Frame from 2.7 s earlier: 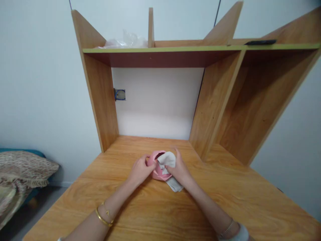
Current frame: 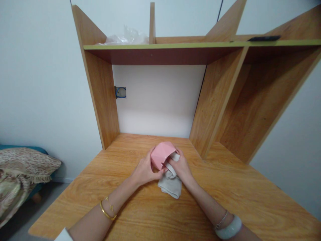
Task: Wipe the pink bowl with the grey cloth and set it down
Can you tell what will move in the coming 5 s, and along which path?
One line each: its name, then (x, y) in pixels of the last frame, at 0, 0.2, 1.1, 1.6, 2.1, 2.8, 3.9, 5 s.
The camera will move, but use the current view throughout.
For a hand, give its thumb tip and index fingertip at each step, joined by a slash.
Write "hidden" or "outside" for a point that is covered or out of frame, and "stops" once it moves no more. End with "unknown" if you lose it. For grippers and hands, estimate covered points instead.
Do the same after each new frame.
pink bowl: (163, 155) (162, 156) (165, 151) (162, 157) (159, 164) (163, 154) (161, 161) (161, 161)

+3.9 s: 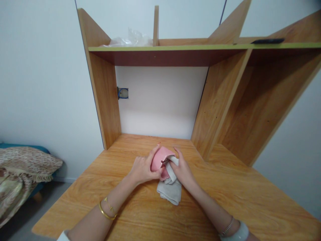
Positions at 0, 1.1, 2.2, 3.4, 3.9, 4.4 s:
pink bowl: (162, 162) (162, 162) (169, 152) (161, 163) (161, 165) (162, 165)
left hand: (162, 170)/(157, 146) (163, 172)/(159, 148) (167, 174)/(156, 146) (158, 173)/(157, 149) (159, 175)/(158, 150) (161, 178)/(160, 151)

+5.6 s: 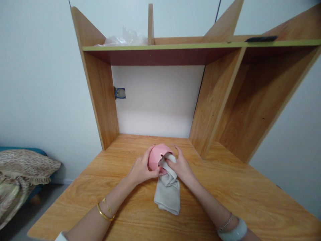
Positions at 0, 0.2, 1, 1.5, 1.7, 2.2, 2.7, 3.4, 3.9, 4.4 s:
pink bowl: (160, 158) (158, 160) (163, 153) (163, 155) (162, 158) (148, 150) (151, 150) (166, 155) (187, 153) (190, 154)
grey cloth: (168, 187) (168, 188) (168, 187) (168, 189) (168, 189) (169, 184) (167, 198) stops
left hand: (160, 169)/(154, 146) (158, 169)/(154, 146) (162, 167)/(150, 142) (163, 171)/(156, 145) (162, 173)/(157, 147) (144, 149)/(144, 153) (145, 149)/(145, 154) (161, 160)/(157, 151) (156, 162)/(159, 162) (156, 163)/(158, 163)
right hand: (167, 159)/(174, 146) (166, 161)/(173, 146) (172, 157)/(175, 145) (166, 158)/(171, 147) (170, 157)/(177, 145) (175, 157)/(175, 152) (164, 164)/(162, 168) (177, 156)/(173, 148) (197, 151)/(195, 145) (200, 151)/(198, 147)

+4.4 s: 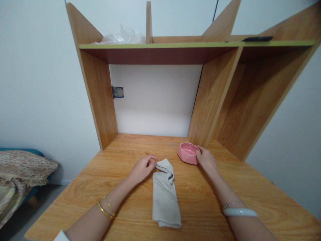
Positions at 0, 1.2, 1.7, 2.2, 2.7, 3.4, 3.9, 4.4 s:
left hand: (155, 162)/(157, 162) (146, 161)/(150, 155) (151, 167)/(149, 158) stops
right hand: (198, 150)/(196, 146) (175, 157)/(167, 151) (169, 165)/(164, 157) stops

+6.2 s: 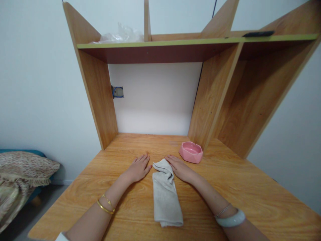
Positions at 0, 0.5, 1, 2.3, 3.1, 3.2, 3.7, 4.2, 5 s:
grey cloth: (167, 194) (167, 194) (167, 194) (167, 194) (167, 194) (167, 194) (167, 194) (166, 185) (159, 181)
right hand: (169, 165)/(164, 159) (169, 164)/(164, 159) (169, 165)/(164, 159) (173, 157)/(168, 154) (179, 149)/(179, 151) (172, 153)/(173, 156) (166, 173)/(169, 170) (169, 153)/(168, 149) (168, 182)/(162, 181)

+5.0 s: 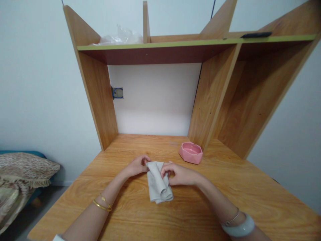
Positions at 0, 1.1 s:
grey cloth: (159, 182) (185, 175)
left hand: (150, 170)/(151, 164) (157, 167)/(155, 169)
right hand: (168, 183)/(162, 182) (194, 173)/(190, 171)

